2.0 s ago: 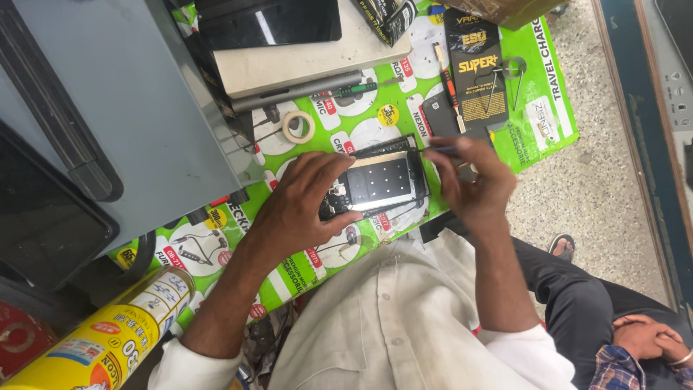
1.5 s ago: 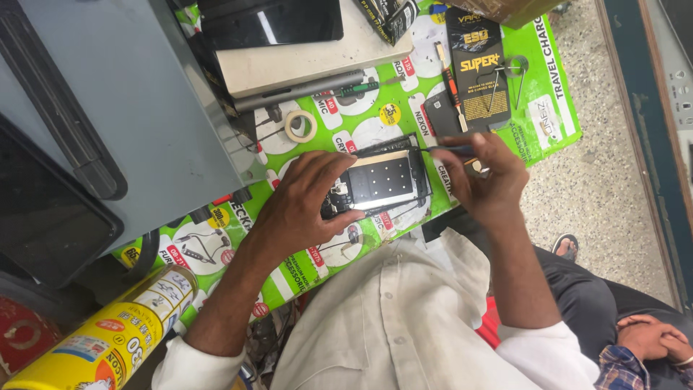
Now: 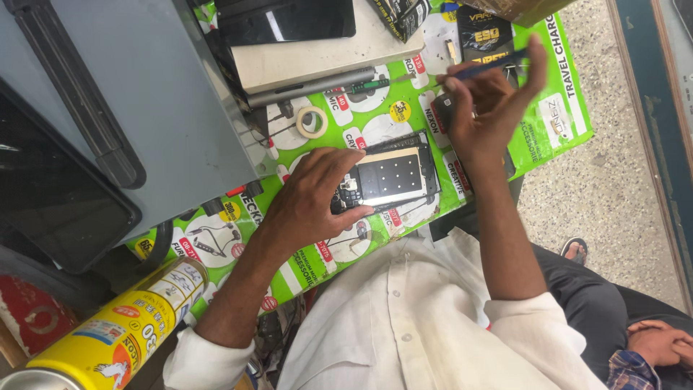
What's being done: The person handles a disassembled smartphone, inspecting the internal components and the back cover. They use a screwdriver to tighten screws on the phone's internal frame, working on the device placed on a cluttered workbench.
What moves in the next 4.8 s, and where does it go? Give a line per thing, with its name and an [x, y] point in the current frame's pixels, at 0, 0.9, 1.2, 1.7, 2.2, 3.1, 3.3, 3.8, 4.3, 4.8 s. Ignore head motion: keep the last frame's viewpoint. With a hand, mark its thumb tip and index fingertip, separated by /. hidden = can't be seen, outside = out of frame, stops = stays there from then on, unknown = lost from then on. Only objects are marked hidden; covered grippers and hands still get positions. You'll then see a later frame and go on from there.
blue precision screwdriver: [480, 68] [464, 75] [501, 76] [489, 151] [479, 145] [456, 170] [453, 173] [449, 177] [451, 177] [460, 168]
right hand: [457, 82]/[533, 54] [443, 89]/[511, 57] [465, 90]/[562, 60] [462, 159]/[543, 134] [448, 158]/[525, 126] [445, 176]/[474, 167] [443, 178]/[479, 163] [434, 179]/[458, 164] [436, 184]/[469, 160] [451, 180]/[491, 167]

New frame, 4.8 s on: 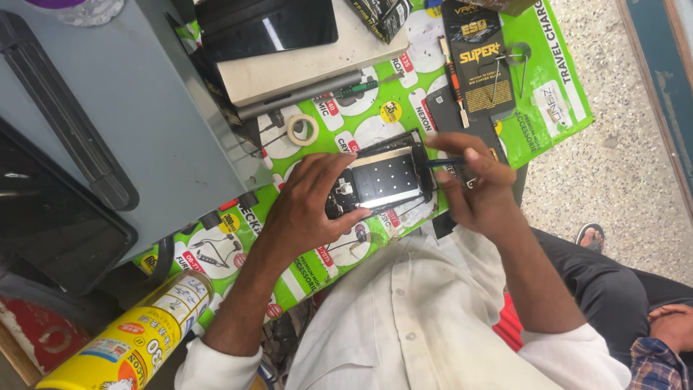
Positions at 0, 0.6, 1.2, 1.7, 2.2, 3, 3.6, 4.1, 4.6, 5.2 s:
blue precision screwdriver: [447, 161] [439, 171] [448, 67] [468, 63] [498, 50] [481, 39] [497, 119] [475, 123] stops
opened smartphone with exposed internals: [375, 181] [373, 183] [371, 179] [371, 177] [371, 178] [371, 179] [367, 165] stops
left hand: [364, 214]/[351, 155] [364, 215]/[351, 154] [362, 212]/[348, 152] [362, 210]/[347, 152] [361, 212]/[349, 151] [362, 211]/[349, 152] [360, 198]/[340, 148] [362, 204]/[346, 149] stops
right hand: [442, 174]/[475, 158] [435, 178]/[447, 157] [434, 70]/[492, 43] [452, 67]/[509, 45] [475, 46]/[543, 35] [466, 38]/[529, 22] [480, 115]/[554, 93] [458, 126]/[525, 99] stops

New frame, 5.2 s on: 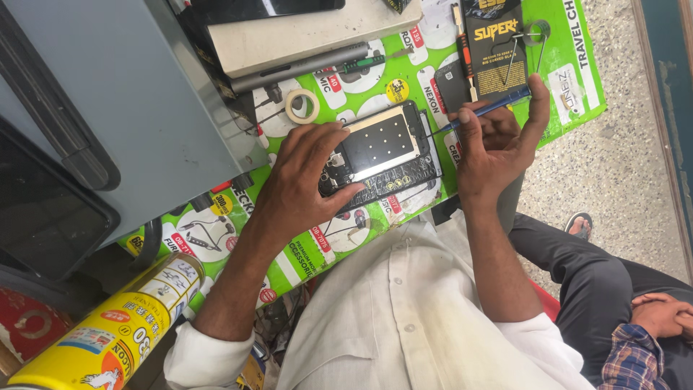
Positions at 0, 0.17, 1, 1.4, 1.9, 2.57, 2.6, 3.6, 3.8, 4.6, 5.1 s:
blue precision screwdriver: [481, 110] [481, 109] [478, 113] [481, 118] [473, 118] [480, 118] [480, 117] [455, 139] [448, 142] [455, 145] [453, 149]
right hand: [463, 112]/[534, 87] [464, 110]/[534, 86] [460, 115]/[528, 92] [464, 117]/[534, 99] [455, 119]/[523, 99] [462, 116]/[532, 98] [463, 116]/[533, 99] [441, 140]/[479, 133] [450, 150]/[462, 140] [436, 149]/[470, 139] [437, 150]/[476, 131]

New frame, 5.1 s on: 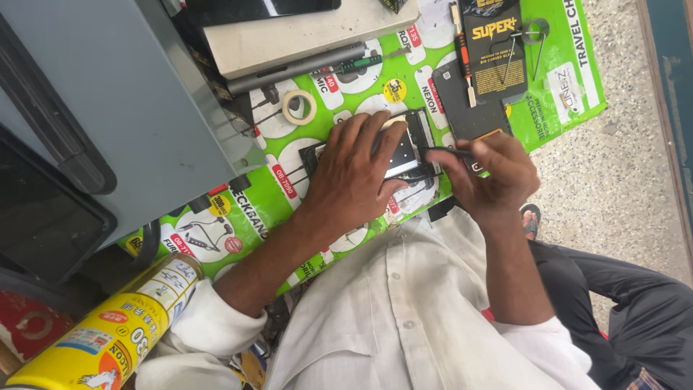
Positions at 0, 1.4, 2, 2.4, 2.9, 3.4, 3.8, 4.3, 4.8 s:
blue precision screwdriver: [453, 152] [457, 151] [437, 57] [434, 60] [483, 125] [476, 127] [473, 127] [437, 154] [443, 149]
left hand: [401, 187]/[399, 123] [402, 186]/[410, 148] [400, 184]/[407, 153] stops
right hand: [437, 152]/[476, 133] [445, 156]/[475, 139] [414, 65]/[479, 23] [410, 72]/[473, 30] [468, 127]/[550, 97] [458, 134]/[533, 108] [454, 134]/[529, 106] [437, 161]/[453, 151] [441, 154]/[467, 132]

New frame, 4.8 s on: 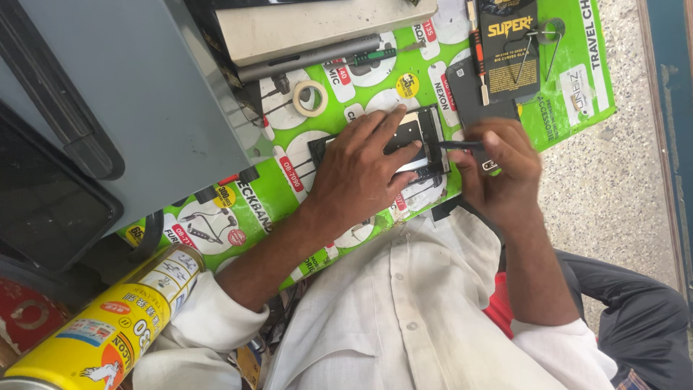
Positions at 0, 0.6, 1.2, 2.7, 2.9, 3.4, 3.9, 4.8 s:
blue precision screwdriver: [459, 145] [458, 143] [464, 145] [461, 154] [466, 153] [502, 118] [462, 79] [509, 137]
right hand: [456, 150]/[487, 128] [452, 147]/[477, 121] [449, 151]/[499, 122] [446, 159]/[491, 154] [455, 154]/[498, 149] [480, 113]/[560, 107] [443, 82]/[502, 62] [489, 136]/[571, 118]

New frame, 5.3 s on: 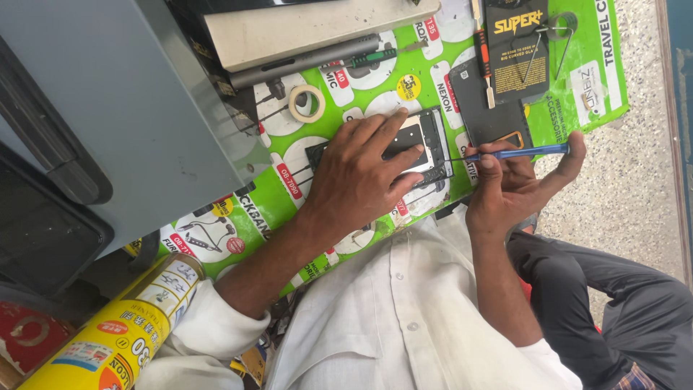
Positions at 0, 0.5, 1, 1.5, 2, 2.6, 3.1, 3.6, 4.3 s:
blue precision screwdriver: [507, 154] [501, 150] [456, 178] [480, 162] [480, 163] [472, 175] [521, 120] [513, 42] [511, 43]
right hand: [486, 152]/[571, 144] [481, 151]/[565, 140] [443, 177]/[476, 187] [485, 165]/[522, 153] [475, 161]/[528, 146] [469, 174]/[508, 169] [482, 119]/[589, 104] [478, 49]/[588, 20] [475, 52]/[580, 23]

